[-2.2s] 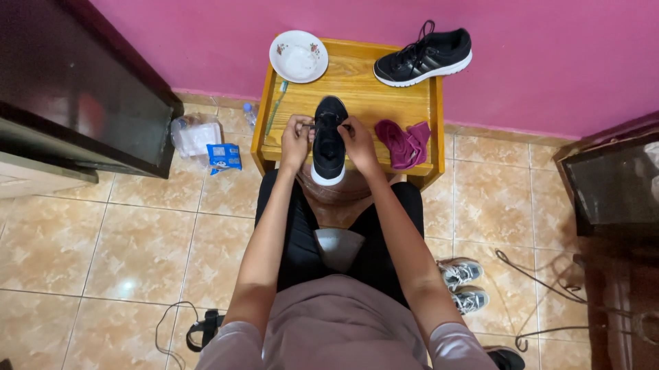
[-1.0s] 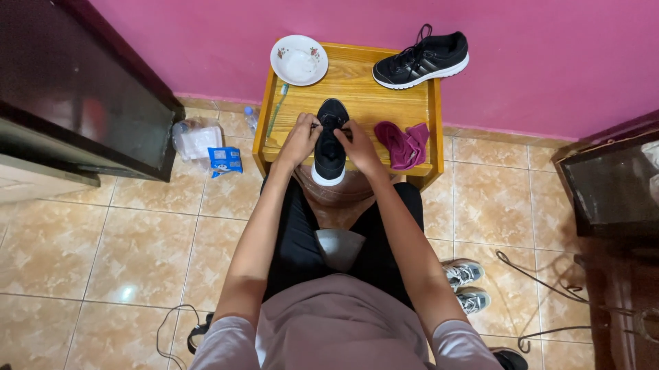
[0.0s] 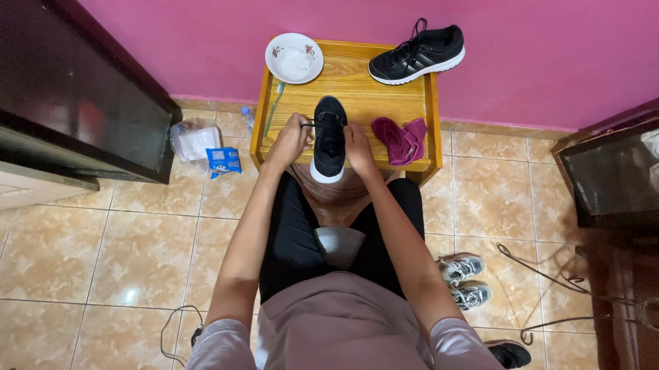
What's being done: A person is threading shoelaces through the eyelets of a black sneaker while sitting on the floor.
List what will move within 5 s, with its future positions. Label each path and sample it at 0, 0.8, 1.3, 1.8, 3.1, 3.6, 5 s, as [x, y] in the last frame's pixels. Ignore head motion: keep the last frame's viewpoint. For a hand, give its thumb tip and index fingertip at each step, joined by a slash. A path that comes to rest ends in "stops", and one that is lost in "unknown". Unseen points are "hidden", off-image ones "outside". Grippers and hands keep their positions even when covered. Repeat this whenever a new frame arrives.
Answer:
left hand: [307, 127]/[307, 128] [318, 120]/[317, 129] [320, 135]/[312, 136] [313, 151]/[308, 132] [325, 161]/[325, 160] [327, 162]/[326, 159] [325, 153]/[323, 131]
right hand: [345, 124]/[342, 132] [341, 122]/[340, 129] [336, 140]/[347, 135] [332, 156]/[342, 139] [331, 166]/[345, 146] [334, 166]/[346, 146] [349, 182]/[354, 164]

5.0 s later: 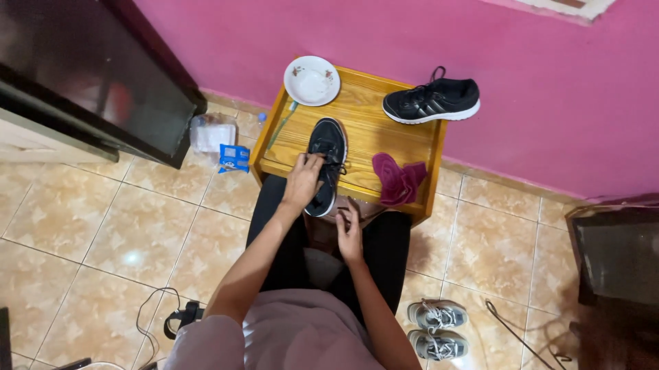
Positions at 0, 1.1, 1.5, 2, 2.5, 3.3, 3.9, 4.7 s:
black sneaker with white sole: [326, 165] [322, 172] [320, 171] [327, 166] [325, 169] [328, 161] [339, 163] [340, 164]
magenta cloth: [397, 180] [397, 180] [397, 180] [397, 180] [395, 175] [350, 157] [358, 156] [374, 150]
left hand: [321, 183]/[323, 163] [323, 185]/[327, 166] [321, 184]/[325, 166] [318, 191]/[316, 165] [317, 166]/[310, 149] [318, 186]/[299, 145] [315, 190]/[309, 149] [315, 190]/[305, 146]
right hand: [337, 215]/[347, 199] [342, 201]/[339, 193] [344, 210]/[341, 202] [326, 203]/[327, 198] [374, 181]/[387, 170] [349, 174]/[346, 150] [355, 173]/[354, 158] [369, 167]/[371, 151]

